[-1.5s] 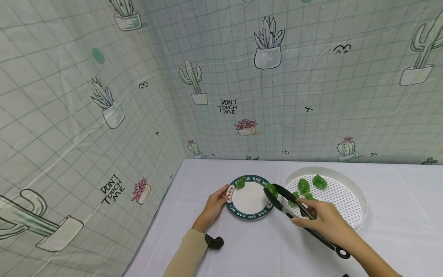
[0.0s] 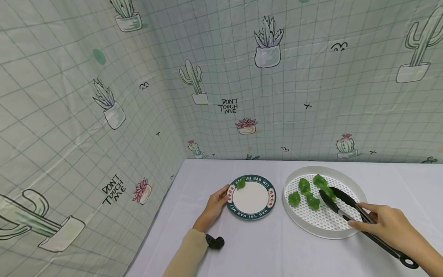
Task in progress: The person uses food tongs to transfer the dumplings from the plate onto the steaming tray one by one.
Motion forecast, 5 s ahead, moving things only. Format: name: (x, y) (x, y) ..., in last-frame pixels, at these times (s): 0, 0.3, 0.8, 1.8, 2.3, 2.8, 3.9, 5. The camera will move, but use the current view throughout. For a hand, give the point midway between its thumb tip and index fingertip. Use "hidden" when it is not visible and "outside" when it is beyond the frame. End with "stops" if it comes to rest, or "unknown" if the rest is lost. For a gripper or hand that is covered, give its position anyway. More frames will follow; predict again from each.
black food tongs: (364, 223) (366, 221) (369, 221) (349, 208) (305, 203) (277, 200) (264, 202) (266, 205)
green dumpling: (328, 192) (332, 193) (337, 193) stops
right hand: (352, 212) (355, 210) (359, 210) (339, 198) (296, 191) (270, 191) (260, 195) (261, 197)

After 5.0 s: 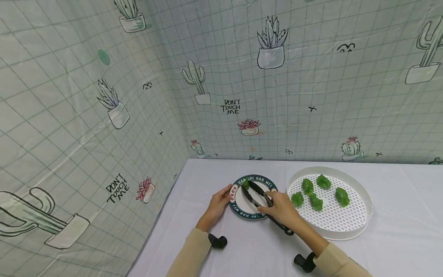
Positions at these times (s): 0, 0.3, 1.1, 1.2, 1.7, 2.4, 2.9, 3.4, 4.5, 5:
black food tongs: (267, 207) (271, 209) (289, 219) (293, 221) (312, 228) (347, 241) (365, 241) (376, 229) (368, 223) (368, 222)
green dumpling: (246, 185) (247, 185) (258, 190) (261, 190) (272, 194) (296, 204) (308, 209) (313, 208) (310, 213) (309, 213)
right hand: (262, 199) (265, 200) (280, 208) (283, 209) (300, 217) (337, 231) (354, 231) (361, 222) (353, 217) (352, 217)

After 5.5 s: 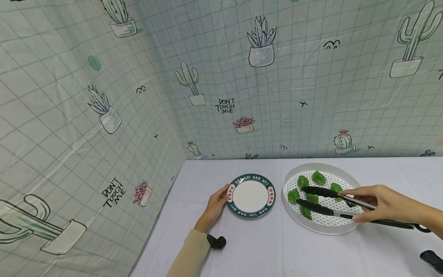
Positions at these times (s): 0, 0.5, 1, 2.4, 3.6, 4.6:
black food tongs: (359, 210) (341, 202) (318, 210) (279, 216) (272, 217) (269, 217)
right hand: (346, 204) (330, 196) (308, 202) (273, 206) (268, 207) (267, 208)

